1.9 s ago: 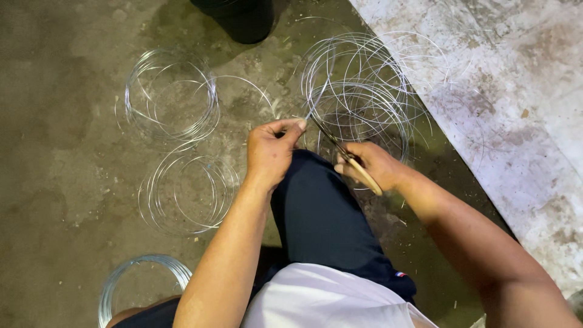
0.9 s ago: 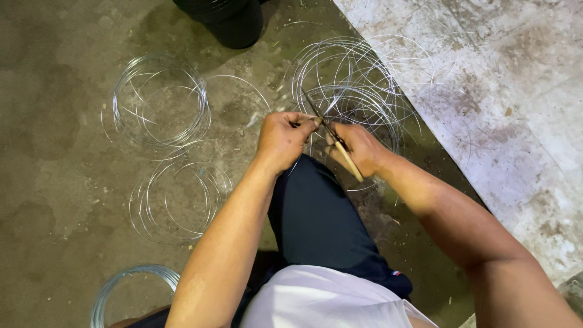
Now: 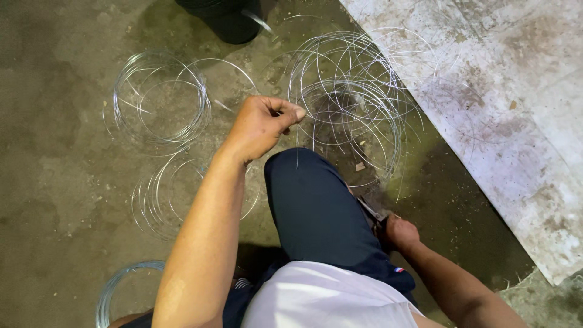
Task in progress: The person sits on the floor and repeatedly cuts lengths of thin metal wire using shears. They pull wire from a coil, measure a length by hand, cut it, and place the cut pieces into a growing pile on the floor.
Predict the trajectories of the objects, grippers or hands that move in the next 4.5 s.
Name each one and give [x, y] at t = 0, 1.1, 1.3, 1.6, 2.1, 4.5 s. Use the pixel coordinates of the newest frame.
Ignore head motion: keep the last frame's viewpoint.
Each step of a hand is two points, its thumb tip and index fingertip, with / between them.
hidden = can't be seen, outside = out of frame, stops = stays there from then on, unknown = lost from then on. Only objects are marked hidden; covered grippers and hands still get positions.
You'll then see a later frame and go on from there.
metal shears with tan handle: [376, 220] [368, 233] [368, 233] [368, 233] hidden hidden
bunch of long thin wire strands: [299, 111] [241, 92] [126, 73] [78, 98] outside [172, 28]
loose tangle of cut wire loops: [346, 102] [333, 96] [339, 96] [339, 93] [323, 102] [183, 209]
left hand: [302, 114]/[303, 114] [236, 106]/[243, 99] [100, 99]/[106, 93] outside outside/[3, 159] unknown
right hand: [378, 226]/[391, 223] [356, 73]/[356, 63] [378, 68]/[382, 65] [384, 65]/[395, 63] [343, 42]/[338, 15] [207, 64]/[199, 69]

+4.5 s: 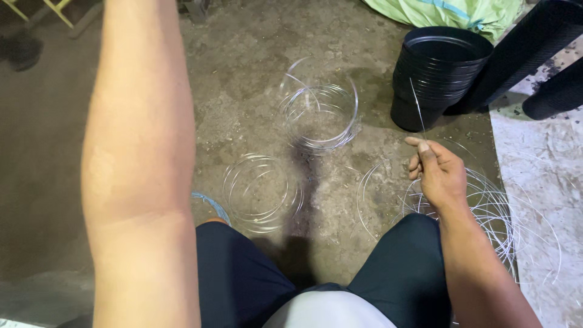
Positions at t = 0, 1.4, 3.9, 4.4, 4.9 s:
bunch of long thin wire strands: [420, 114] [320, 151] hidden [291, 54] [305, 60]
right hand: [422, 145]/[407, 142] [334, 174]/[329, 170] unknown

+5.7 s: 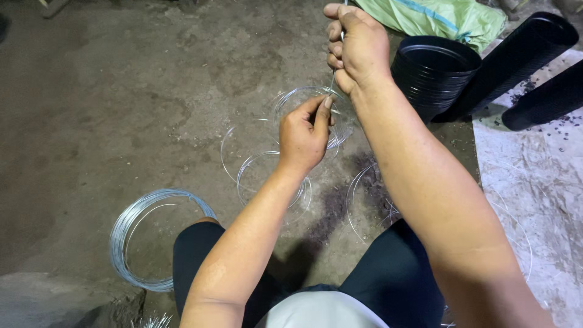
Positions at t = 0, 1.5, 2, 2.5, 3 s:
bunch of long thin wire strands: [335, 73] [316, 56] [333, 55] [362, 91] [383, 125]
left hand: [330, 103]/[334, 101] [314, 54]/[326, 55] [321, 58]/[338, 69] [338, 138]/[336, 118] [342, 161]/[334, 149]
right hand: [343, 10]/[330, 11] [314, 82]/[310, 87] [329, 60]/[326, 64] [381, 55]/[376, 60] [409, 96]/[404, 97]

